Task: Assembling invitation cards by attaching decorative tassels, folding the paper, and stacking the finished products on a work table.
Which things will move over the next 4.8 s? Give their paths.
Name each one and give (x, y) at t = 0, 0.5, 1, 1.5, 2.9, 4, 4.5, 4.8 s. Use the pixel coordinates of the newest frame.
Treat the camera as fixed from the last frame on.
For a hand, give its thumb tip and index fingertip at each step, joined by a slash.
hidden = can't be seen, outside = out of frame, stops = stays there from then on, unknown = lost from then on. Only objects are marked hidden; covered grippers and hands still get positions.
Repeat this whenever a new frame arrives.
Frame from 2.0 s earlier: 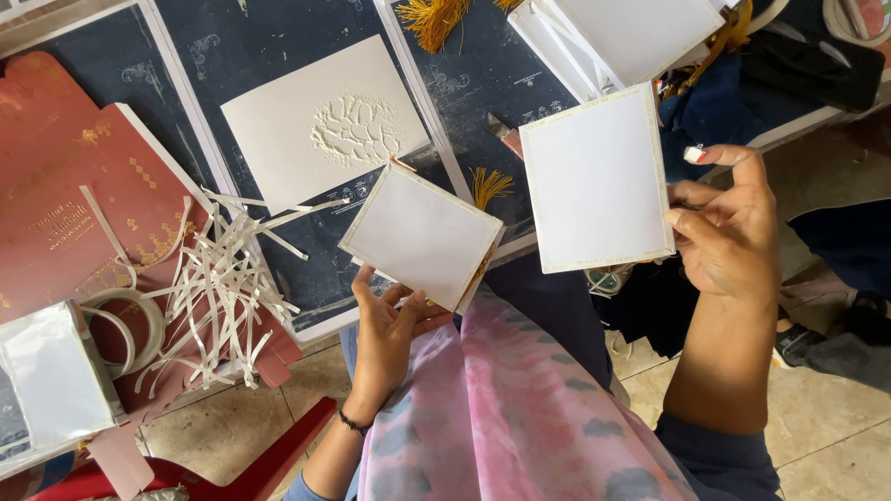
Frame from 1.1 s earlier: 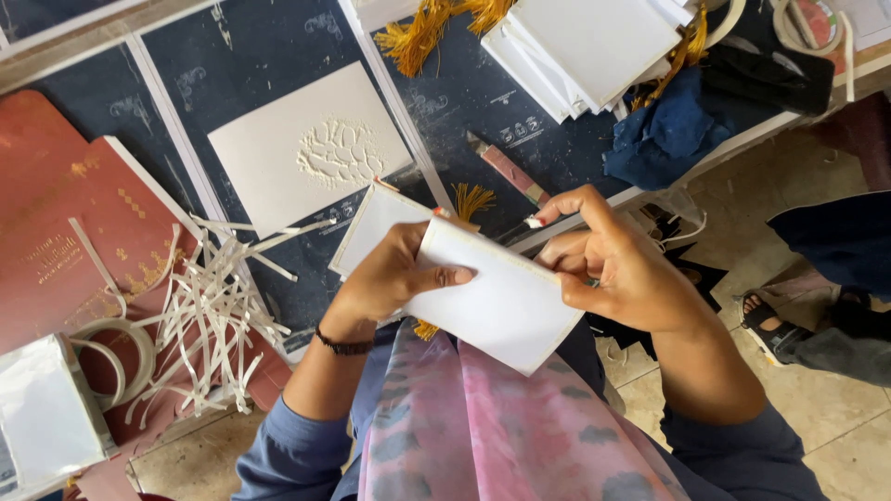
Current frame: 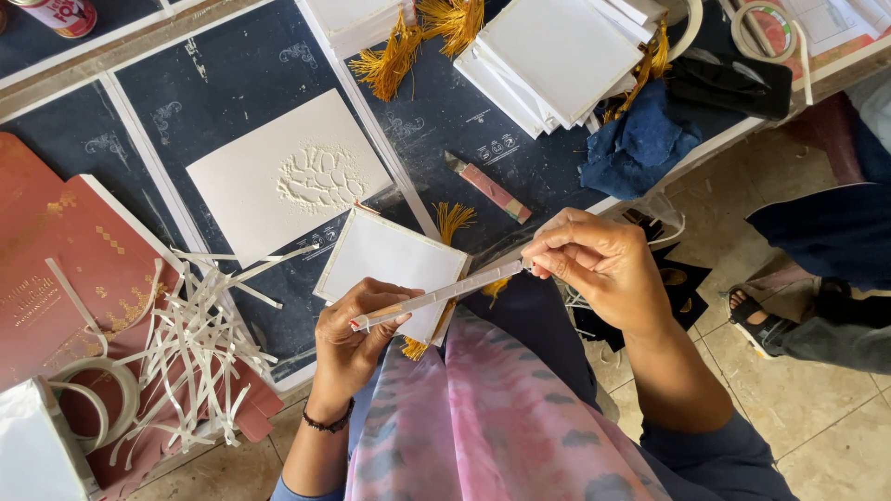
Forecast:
white booklet with gold tassel: (439, 296) (429, 293) (434, 295) (432, 303) (433, 309) (425, 311) (451, 286) (462, 286)
left hand: (408, 314)/(409, 305) (397, 311)/(397, 304) (391, 322)/(398, 310) (386, 333)/(401, 311) (383, 341)/(401, 317) (388, 333)/(396, 313) (413, 299)/(409, 291) (430, 292)/(423, 281)
right hand: (535, 254)/(529, 257) (533, 247)/(527, 246) (529, 248)/(533, 239) (522, 254)/(526, 260) (520, 271)/(522, 267) (510, 269)/(517, 269) (526, 265)/(512, 217) (518, 257)/(509, 202)

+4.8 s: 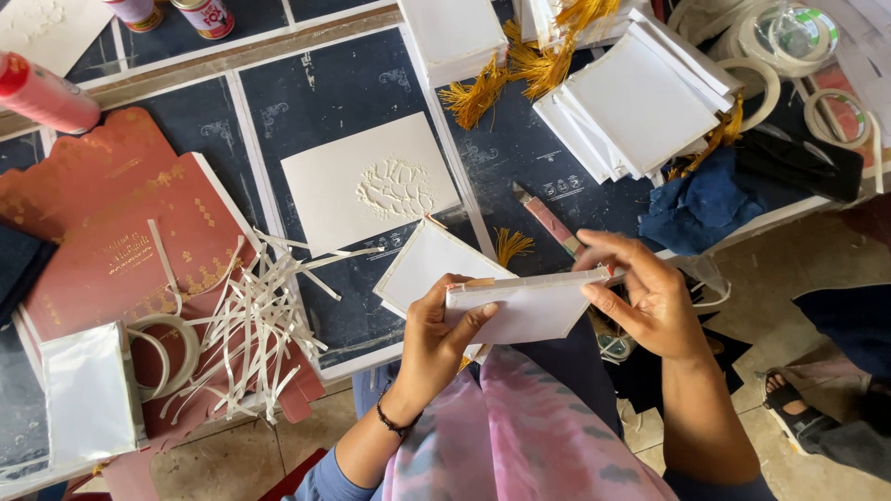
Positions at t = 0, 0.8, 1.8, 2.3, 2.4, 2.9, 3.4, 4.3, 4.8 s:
white booklet with gold tassel: (526, 306) (510, 321) (509, 325) (524, 322) (523, 325) (520, 311) (504, 287) (456, 289) (464, 302)
small stack of white tasseled booklets: (434, 271) (434, 271) (434, 271) (434, 271) (434, 271) (434, 271) (434, 271) (434, 271) (457, 288)
left hand: (497, 306)/(490, 295) (513, 323)/(529, 309) (511, 319)/(533, 311) (516, 318)/(532, 317) (514, 318)/(531, 318) (487, 302)/(468, 281) (449, 263)/(431, 236) (437, 282)/(395, 257) (434, 294)/(401, 267)
right hand: (583, 289)/(584, 236) (528, 324)/(518, 315) (518, 337)/(517, 323) (511, 343)/(498, 314) (509, 343)/(495, 317) (601, 311)/(622, 258) (562, 278)/(564, 275) (506, 312)/(517, 318) (496, 328)/(514, 312)

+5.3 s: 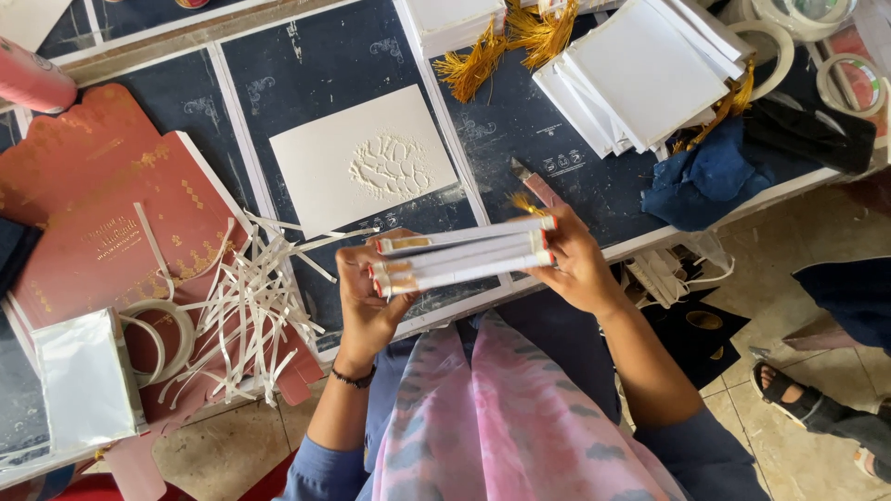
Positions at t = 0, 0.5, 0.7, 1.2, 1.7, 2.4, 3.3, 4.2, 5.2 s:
white booklet with gold tassel: (466, 271) (465, 263) (463, 258) (461, 252) (463, 252) (457, 250) (475, 253) (470, 253) (466, 253)
small stack of white tasseled booklets: (462, 246) (459, 231) (452, 226) (456, 224) (447, 225) (439, 223) (440, 233) (433, 240) (461, 235)
left hand: (431, 284)/(383, 258) (452, 273)/(392, 227) (453, 271)/(391, 223) (444, 264)/(405, 231) (394, 261)/(401, 226) (397, 271)/(396, 232) (402, 280)/(374, 223) (415, 283)/(368, 222) (432, 273)/(395, 230)
right hand: (514, 266)/(527, 221) (488, 270)/(509, 192) (485, 268)/(513, 186) (525, 254)/(532, 227) (526, 218)/(527, 205) (527, 222)/(523, 200) (404, 261)/(393, 263) (399, 264)/(395, 261) (483, 267)/(511, 192)

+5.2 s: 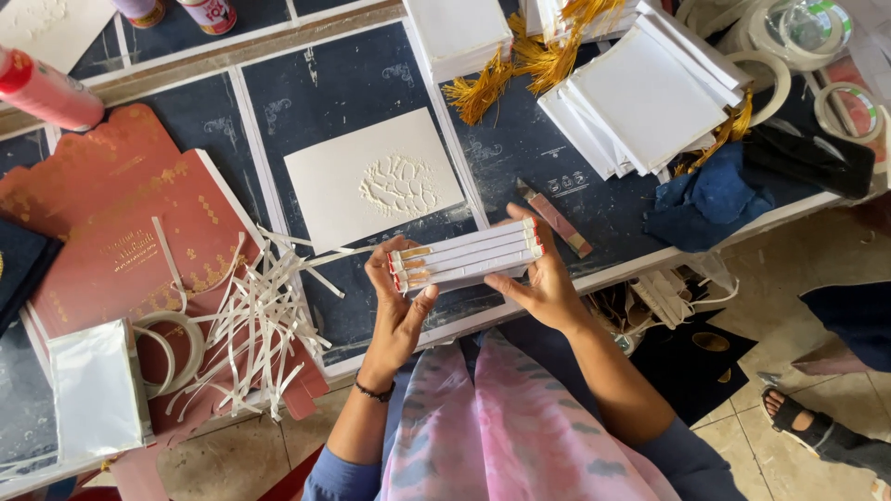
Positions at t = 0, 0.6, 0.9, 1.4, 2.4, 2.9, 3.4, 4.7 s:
white booklet with gold tassel: (469, 269) (476, 257) (463, 72) outside outside stops
small stack of white tasseled booklets: (465, 250) (471, 243) (470, 62) outside (460, 12) stops
white booklet with red patterned page: (692, 53) (692, 53) (692, 53) (692, 53) (683, 50) (743, 26) (649, 117) hidden
left hand: (436, 287)/(401, 245) (469, 279)/(466, 237) (468, 57)/(442, 55) outside (540, 129)/(538, 121) (500, 178)/(496, 164) (651, 81)/(605, 109) (672, 75)/(610, 64)
right hand: (486, 282)/(514, 210) (546, 264)/(571, 207) (612, 218)/(619, 210) (614, 216)/(607, 213) (710, 87)/(742, 50) (776, 61)/(795, 52) (675, 117)/(693, 114) (691, 61)/(704, 82)

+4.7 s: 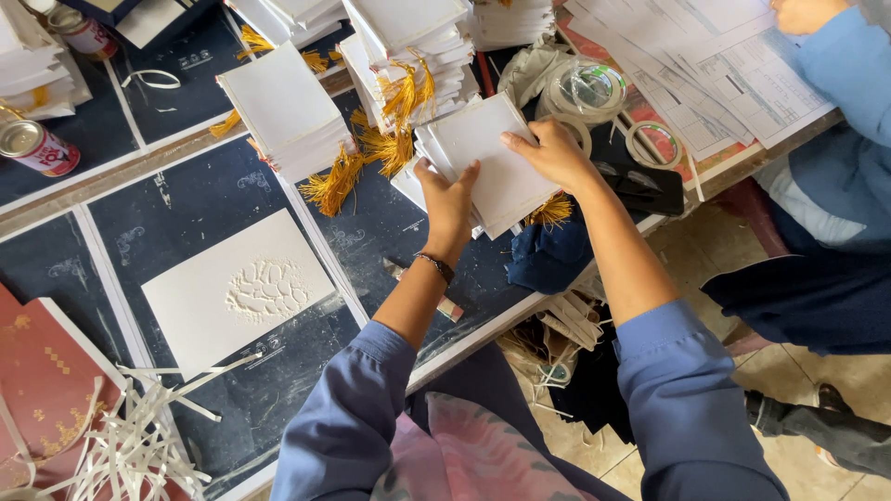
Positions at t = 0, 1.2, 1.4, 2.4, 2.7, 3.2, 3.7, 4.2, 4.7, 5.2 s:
thick stack of white tasseled booklets: (490, 161) (480, 196) (462, 226) (317, 375) (307, 376) (310, 378) (307, 374) (319, 372) (314, 373) (307, 379)
left hand: (484, 156)/(438, 150) (439, 194)/(407, 183) (414, 241)/(366, 216) (294, 435)/(192, 373) (291, 451)/(169, 380) (274, 441)/(240, 393) (228, 455)/(208, 389) (236, 435)/(208, 378) (228, 440)/(216, 374) (284, 456)/(175, 379)
right hand: (505, 138)/(525, 150) (479, 194)/(493, 152) (447, 244)/(465, 182) (341, 416)/(352, 311) (329, 425)/(340, 314) (360, 398)/(354, 336) (352, 409)/(361, 321) (344, 400)/(350, 303) (343, 406)/(353, 304) (348, 428)/(350, 309)

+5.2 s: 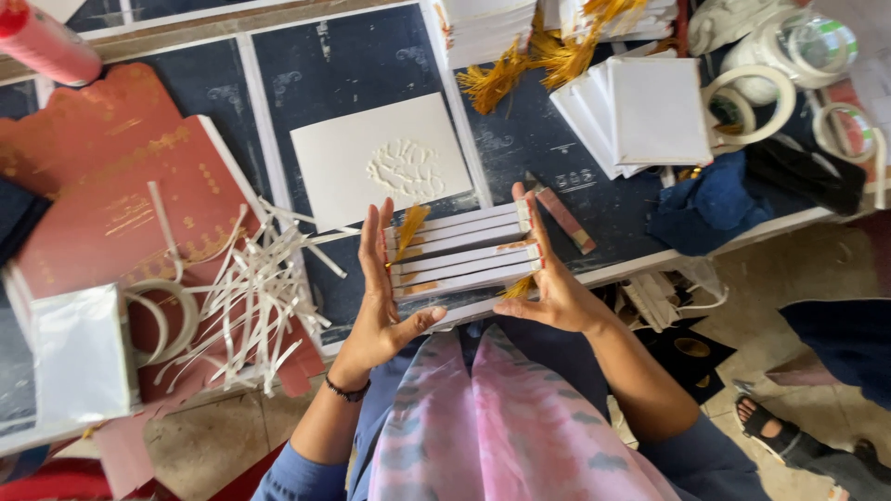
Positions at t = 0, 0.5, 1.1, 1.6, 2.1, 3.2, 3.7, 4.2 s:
thick stack of white tasseled booklets: (462, 250) (462, 250) (465, 254) (467, 252) (463, 252) (473, 137) outside outside
left hand: (450, 307)/(370, 204) (441, 314)/(363, 212) (411, 230)/(399, 226) (386, 284)/(304, 213) (441, 291)/(400, 225) (366, 211)/(375, 191) (386, 274)/(384, 262) (386, 273)/(381, 258)
right hand: (491, 307)/(529, 193) (493, 295)/(530, 193) (497, 278)/(531, 191) (497, 281)/(527, 195) (490, 278)/(509, 213) (521, 132)/(515, 133) outside outside

